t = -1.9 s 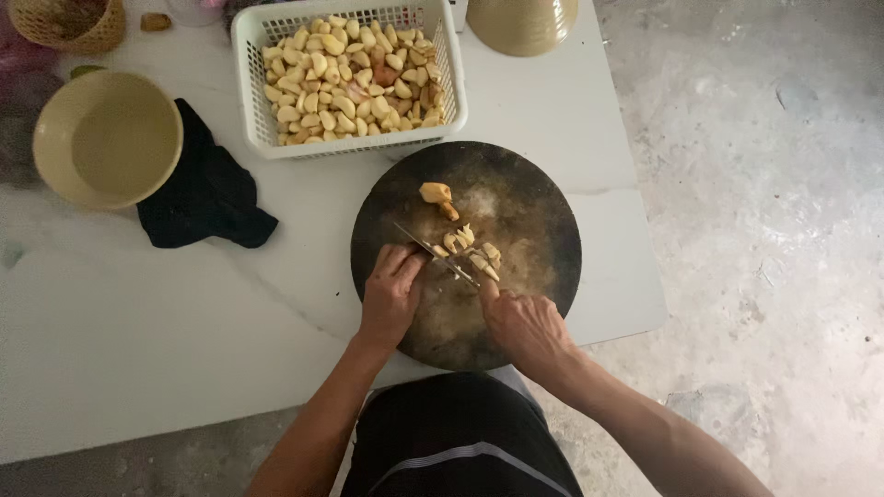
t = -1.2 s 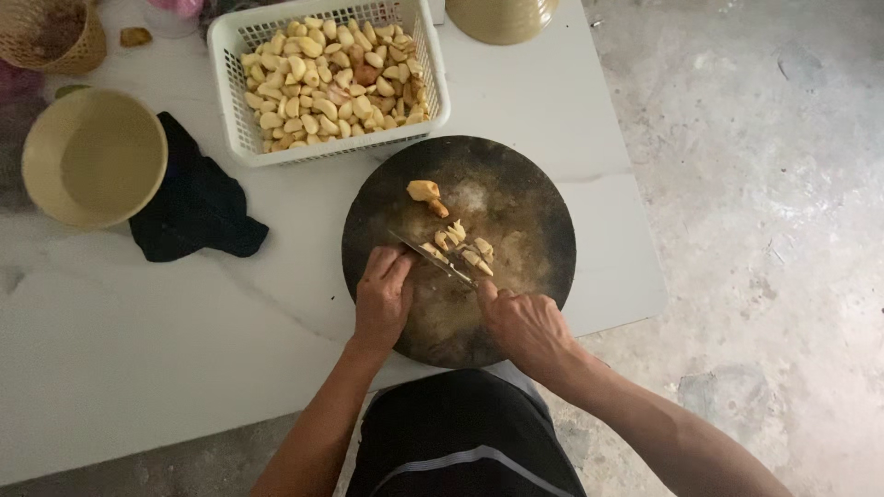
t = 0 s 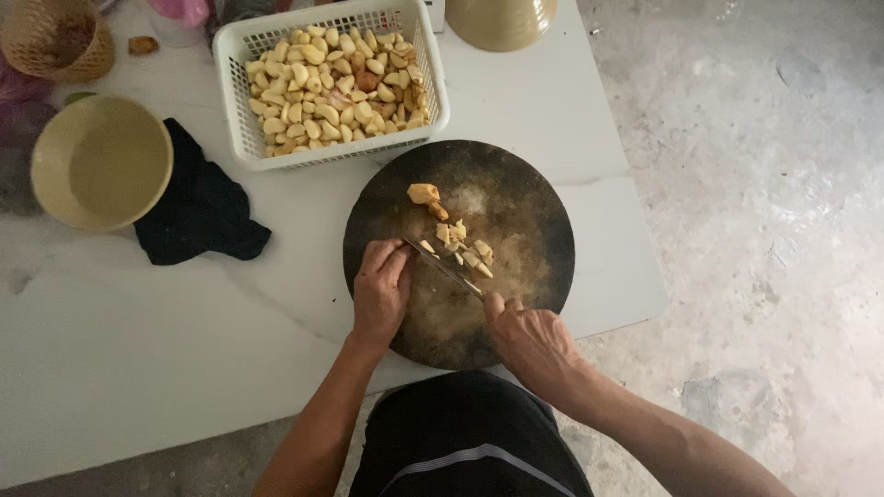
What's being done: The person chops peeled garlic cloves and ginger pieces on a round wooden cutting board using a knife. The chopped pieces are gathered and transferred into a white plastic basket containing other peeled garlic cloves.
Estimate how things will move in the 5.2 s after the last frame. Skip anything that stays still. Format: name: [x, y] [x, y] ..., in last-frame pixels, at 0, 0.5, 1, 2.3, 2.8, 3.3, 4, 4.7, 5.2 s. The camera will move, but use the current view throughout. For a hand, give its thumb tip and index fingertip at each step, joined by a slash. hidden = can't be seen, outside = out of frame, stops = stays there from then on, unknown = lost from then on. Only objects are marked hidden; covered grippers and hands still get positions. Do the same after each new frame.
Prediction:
kitchen knife: [446, 268] [436, 255] [430, 248] [435, 253] [426, 249] [428, 251] [425, 251] [418, 246] [421, 254]
right hand: [513, 323]/[514, 318] [504, 306]/[497, 298] [497, 294]/[494, 286] [507, 306]/[501, 299] [486, 289]/[490, 288] [493, 287]/[491, 288] [489, 293]/[489, 289] [487, 283]/[484, 284] [481, 298]/[485, 292]

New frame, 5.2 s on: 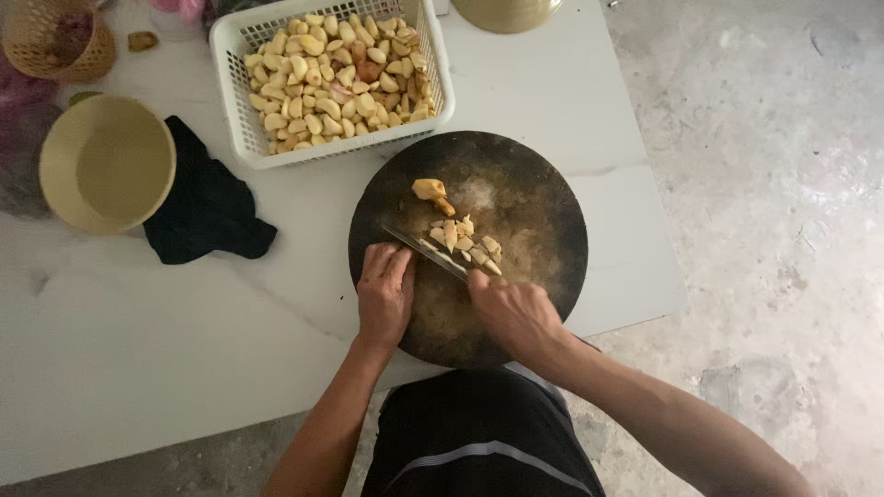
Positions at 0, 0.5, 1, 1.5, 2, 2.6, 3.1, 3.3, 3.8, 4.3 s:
kitchen knife: [431, 254] [434, 258] [429, 253] [437, 260] [423, 242] [413, 241] [420, 252] [411, 243] [407, 229] [396, 216]
right hand: [492, 298]/[496, 292] [508, 301]/[505, 299] [494, 290]/[493, 287] [516, 301]/[509, 300] [486, 276]/[490, 271] [480, 281]/[483, 279] [494, 291]/[486, 273] [478, 279]/[480, 282] [468, 268]/[468, 246] [452, 257]/[458, 245]

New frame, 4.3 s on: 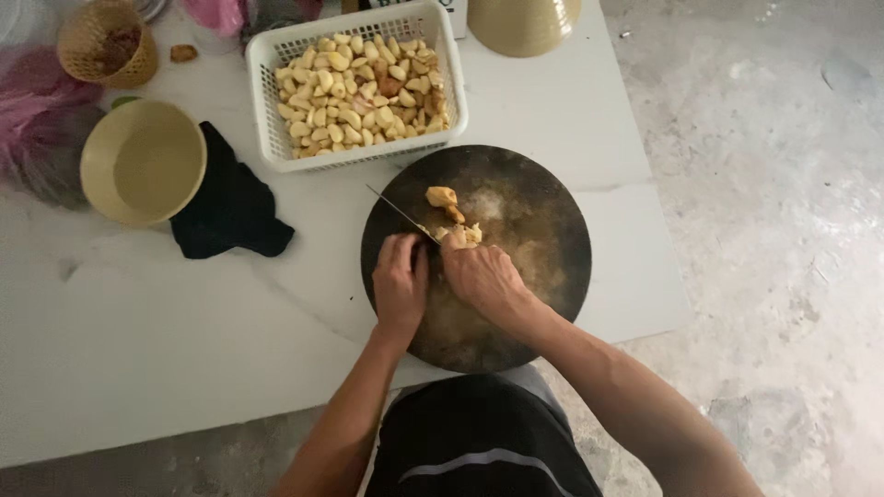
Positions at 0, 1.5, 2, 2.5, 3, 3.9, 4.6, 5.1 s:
kitchen knife: [406, 215] [425, 235] [470, 269] [468, 270] [472, 262] [468, 268] [457, 261] [451, 260]
knobby ginger chunk: [443, 199] [443, 199] [443, 199] [422, 216] [432, 256] [427, 253] [427, 251] hidden
left hand: [420, 246]/[418, 233] [413, 245]/[410, 239] [423, 231]/[420, 214] [420, 233]/[415, 206] [440, 275]/[424, 244] [434, 271]/[435, 253] [425, 278]/[434, 256] [427, 275]/[434, 258]
right hand: [459, 257]/[465, 245] [487, 279]/[483, 267] [517, 318]/[524, 318] [494, 324]/[509, 309] [527, 315]/[527, 317] [532, 327]/[532, 322] [525, 308]/[527, 306] [522, 306]/[515, 288]

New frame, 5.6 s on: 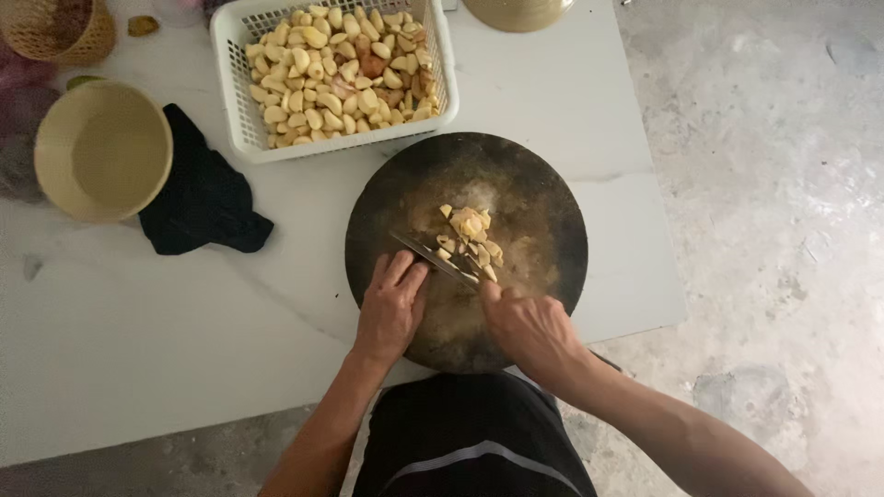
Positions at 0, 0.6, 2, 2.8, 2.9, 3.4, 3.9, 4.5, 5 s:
kitchen knife: [439, 261] [429, 257] [434, 265] [429, 261] [433, 264] [424, 258] [409, 250] [431, 263] [425, 261]
right hand: [512, 301]/[511, 302] [499, 301]/[498, 298] [500, 304]/[507, 305] [500, 296]/[501, 301] [501, 305]/[499, 297] [496, 295]/[494, 291] [474, 289]/[475, 281] [503, 308]/[503, 304] [501, 305]/[496, 298]

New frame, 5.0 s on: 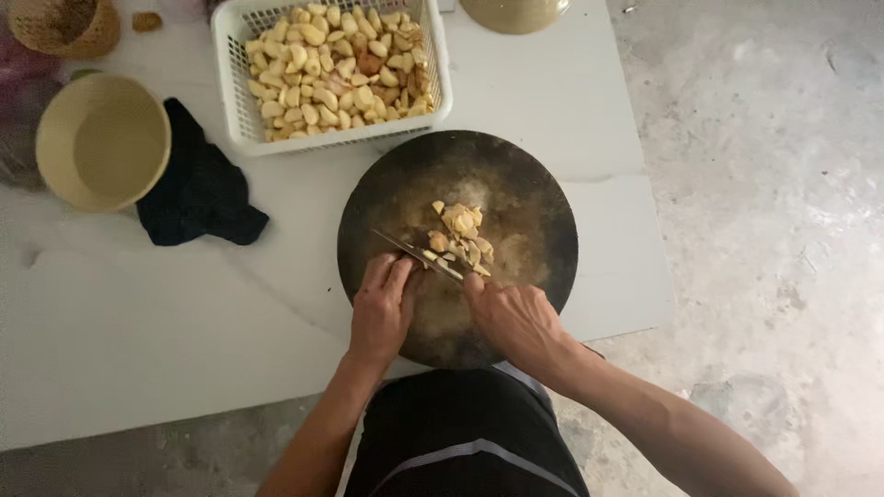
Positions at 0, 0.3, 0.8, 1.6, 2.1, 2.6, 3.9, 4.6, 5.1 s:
right hand: [496, 301]/[491, 294] [483, 302]/[486, 292] [499, 304]/[498, 305] [502, 309]/[497, 306] [476, 300]/[478, 299] [484, 276]/[477, 261] [485, 295]/[487, 296] [480, 295]/[480, 293] [470, 305]/[473, 295]

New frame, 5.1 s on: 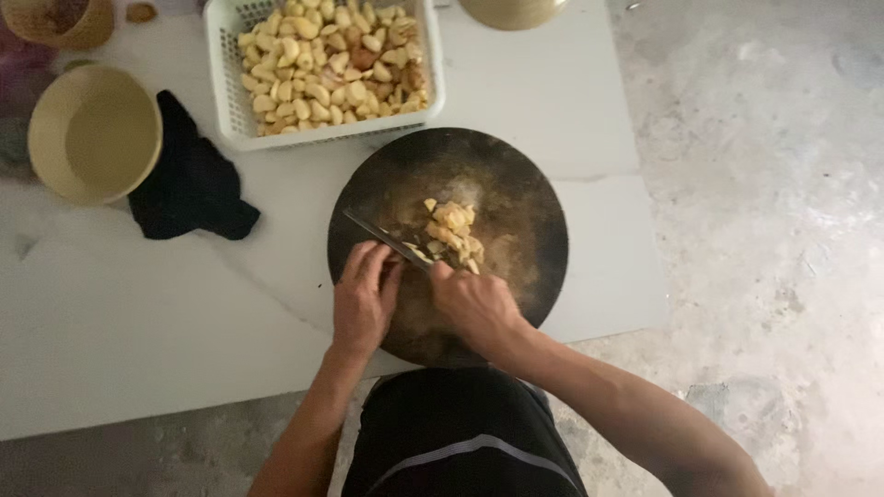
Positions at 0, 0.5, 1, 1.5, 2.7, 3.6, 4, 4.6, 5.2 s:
kitchen knife: [392, 243] [429, 232] [442, 252] [427, 266] [416, 247] [416, 246] [401, 230] [421, 248] [420, 257]
left hand: [401, 267]/[393, 247] [418, 293]/[399, 265] [403, 273]/[383, 255] [402, 269]/[395, 248] [400, 264]/[395, 243] [401, 261]/[393, 243] [398, 260]/[393, 240] [395, 269]/[398, 246] [398, 273]/[400, 254]
right hand: [459, 293]/[461, 284] [480, 284]/[484, 273] [498, 294]/[501, 302] [495, 318]/[494, 310] [478, 298]/[476, 292] [483, 299]/[482, 294] [464, 273]/[468, 272] [487, 292]/[485, 292] [491, 312]/[469, 262]

